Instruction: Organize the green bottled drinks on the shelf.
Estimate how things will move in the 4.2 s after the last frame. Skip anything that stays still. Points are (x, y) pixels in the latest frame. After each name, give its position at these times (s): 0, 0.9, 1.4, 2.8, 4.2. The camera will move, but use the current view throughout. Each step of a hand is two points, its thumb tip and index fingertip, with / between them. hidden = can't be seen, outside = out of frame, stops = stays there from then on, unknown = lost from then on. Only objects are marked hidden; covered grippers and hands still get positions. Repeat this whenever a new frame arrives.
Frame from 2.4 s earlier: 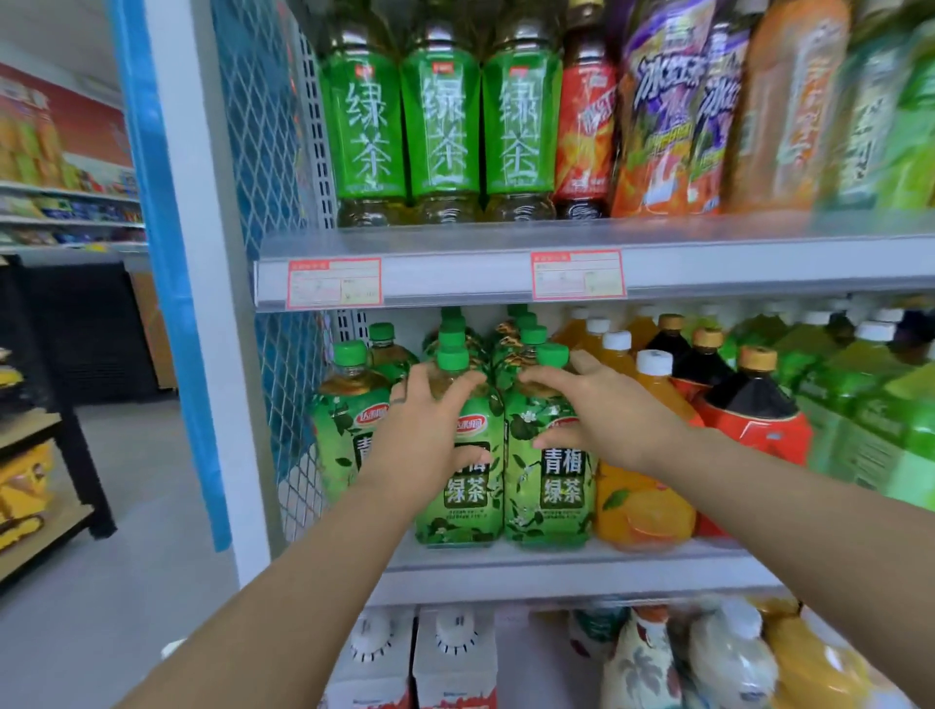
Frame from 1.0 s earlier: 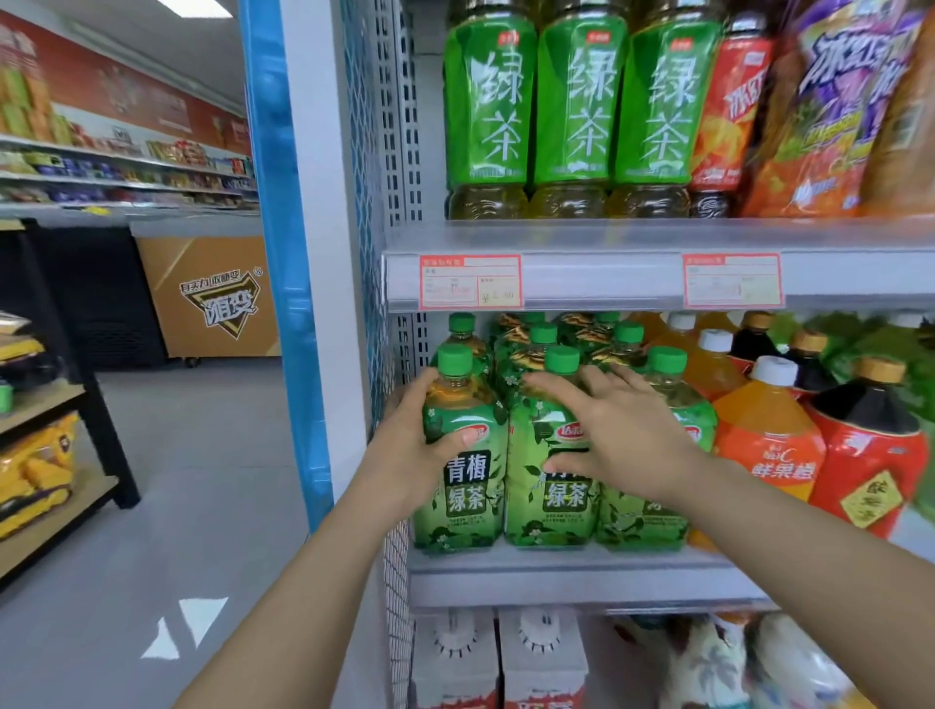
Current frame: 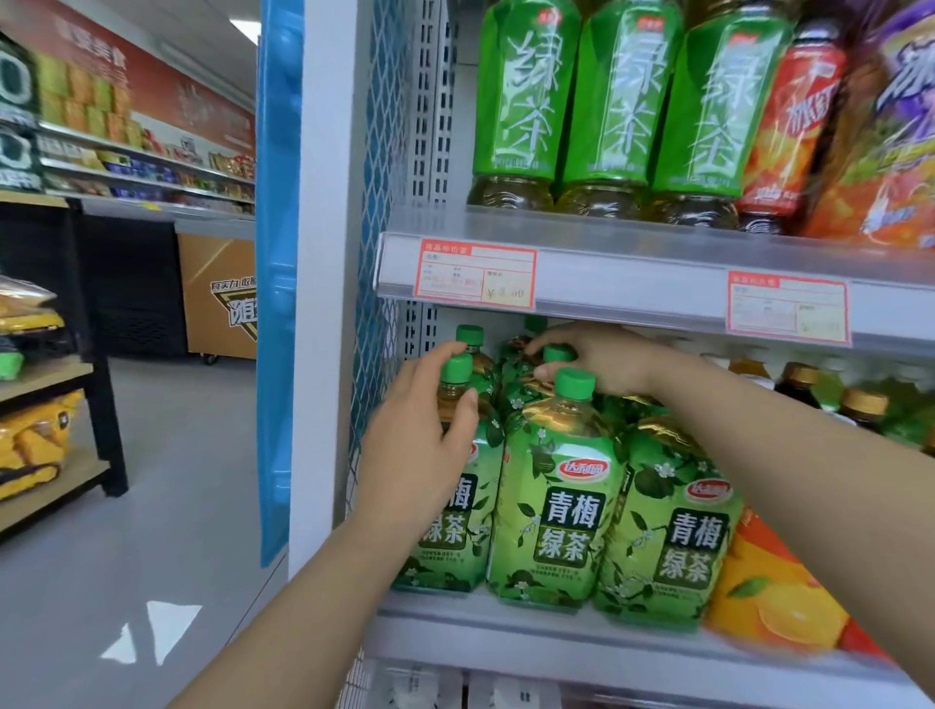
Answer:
green plum tea bottle: (456, 497) (451, 487) (450, 488) (415, 461) (415, 461)
green plum tea bottle: (672, 526) (672, 526) (672, 526) (669, 518) (667, 506)
left hand: (476, 389)/(468, 333) (461, 391)/(466, 344) (464, 394)/(463, 341) (604, 499)/(612, 383) outside
right hand: (529, 370)/(522, 346) (450, 353)/(453, 344) (442, 363)/(447, 362) (670, 513)/(660, 370) outside

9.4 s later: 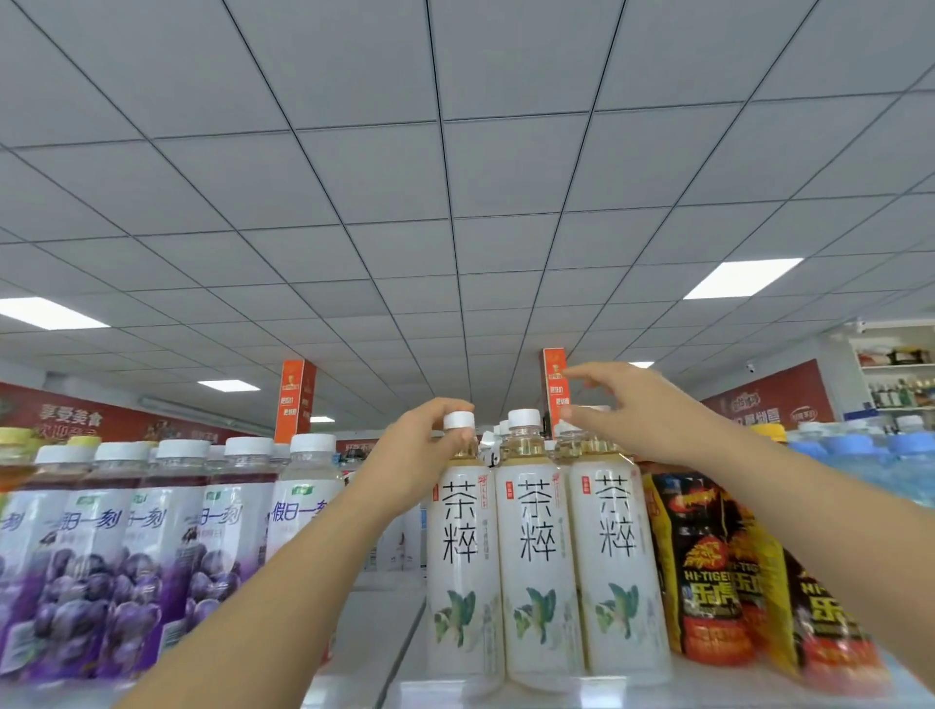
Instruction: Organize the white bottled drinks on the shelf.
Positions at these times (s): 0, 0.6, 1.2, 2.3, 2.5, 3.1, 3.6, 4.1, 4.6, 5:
white-label tea bottle: (463, 556) (458, 555) (457, 537) stops
white-label tea bottle: (536, 553) (536, 553) (532, 526) stops
white-label tea bottle: (615, 553) (610, 549) (605, 509) stops
left hand: (470, 423)/(476, 398) (509, 559)/(487, 420) (527, 416)/(536, 407) (476, 411)/(487, 423) (469, 417)/(482, 425) (462, 423)/(478, 423) (465, 421)/(480, 423) (475, 418)/(483, 428) (471, 428)/(485, 425) (464, 428)/(479, 425)
right hand: (555, 408)/(552, 358) (582, 517)/(550, 409) (554, 412)/(548, 417) (551, 433)/(540, 433) (548, 430)/(541, 437) (481, 408)/(496, 424) (486, 405)/(515, 426) (506, 423)/(495, 428) stops

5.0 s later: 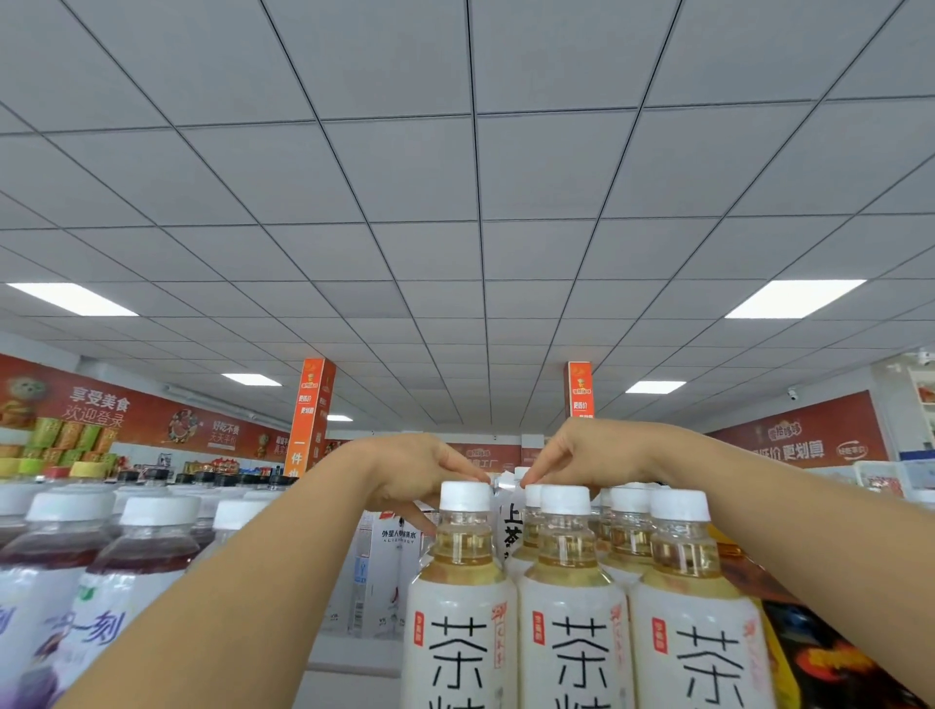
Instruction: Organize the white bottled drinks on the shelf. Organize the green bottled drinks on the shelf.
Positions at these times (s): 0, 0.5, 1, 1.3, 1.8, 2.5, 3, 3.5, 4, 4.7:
white-label tea bottle: (462, 637) (462, 637) (459, 666) (461, 674) outside hidden hidden hidden hidden hidden
white-label tea bottle: (701, 643) (701, 643) outside outside outside hidden hidden hidden hidden hidden
left hand: (479, 487)/(499, 481) (448, 425)/(465, 439) outside/(458, 618) outside/(434, 605) outside unknown
right hand: (529, 486)/(515, 492) (562, 423)/(547, 441) outside/(740, 591) outside/(755, 616) outside unknown

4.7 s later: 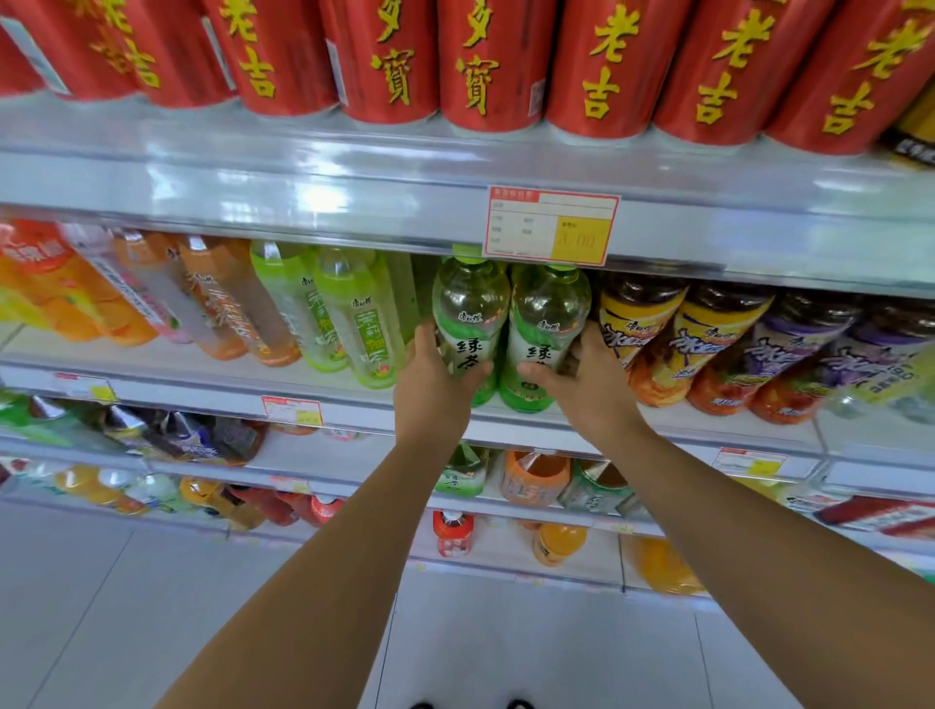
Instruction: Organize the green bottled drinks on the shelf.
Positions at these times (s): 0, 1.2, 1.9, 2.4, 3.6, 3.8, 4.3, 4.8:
small green tea bottle: (469, 322) (446, 340) (455, 331) (448, 330) (460, 330) (463, 323) (428, 435) (428, 435)
small green tea bottle: (544, 333) (517, 342) (540, 322) (530, 321) (548, 316) (549, 312) (543, 330) (543, 330)
left hand: (489, 359)/(443, 332) (442, 330)/(458, 278) (469, 348)/(454, 290) (461, 348)/(448, 287) (473, 361)/(444, 297) (467, 374)/(445, 314) (446, 403)/(432, 354) (396, 484)/(403, 464)
right hand: (516, 363)/(554, 325) (474, 356)/(472, 277) (513, 360)/(555, 297) (492, 307)/(538, 251) (506, 378)/(579, 305) (510, 389)/(553, 332) (508, 439)/(523, 394) (451, 498)/(453, 447)

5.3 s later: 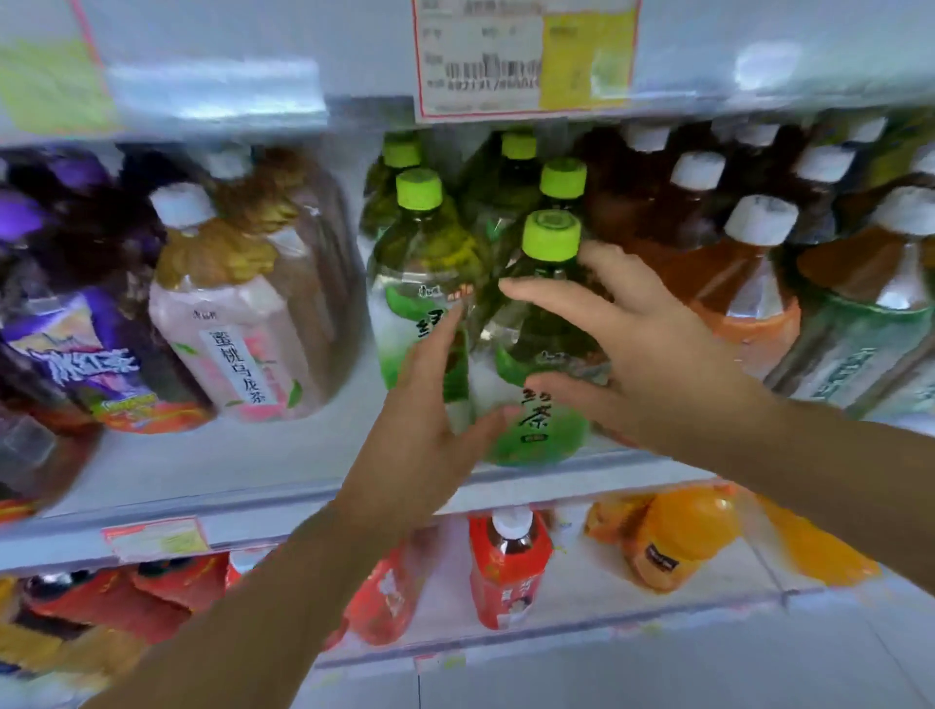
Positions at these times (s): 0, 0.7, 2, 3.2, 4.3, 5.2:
large green tea bottle: (538, 358) (584, 378) (573, 374) (562, 370) (542, 369) (533, 364)
large green tea bottle: (424, 300) (424, 300) (426, 325) (426, 327) (410, 336) (408, 320)
left hand: (524, 400)/(469, 291) (583, 402)/(529, 275) (456, 298)/(460, 212) (452, 298)/(453, 212) (439, 273)/(411, 180) (447, 220)/(419, 181)
right hand: (527, 375)/(508, 279) (594, 367)/(543, 267) (534, 212)/(522, 169) (528, 393)/(511, 258) (472, 298)/(479, 242) (465, 289)/(479, 256)

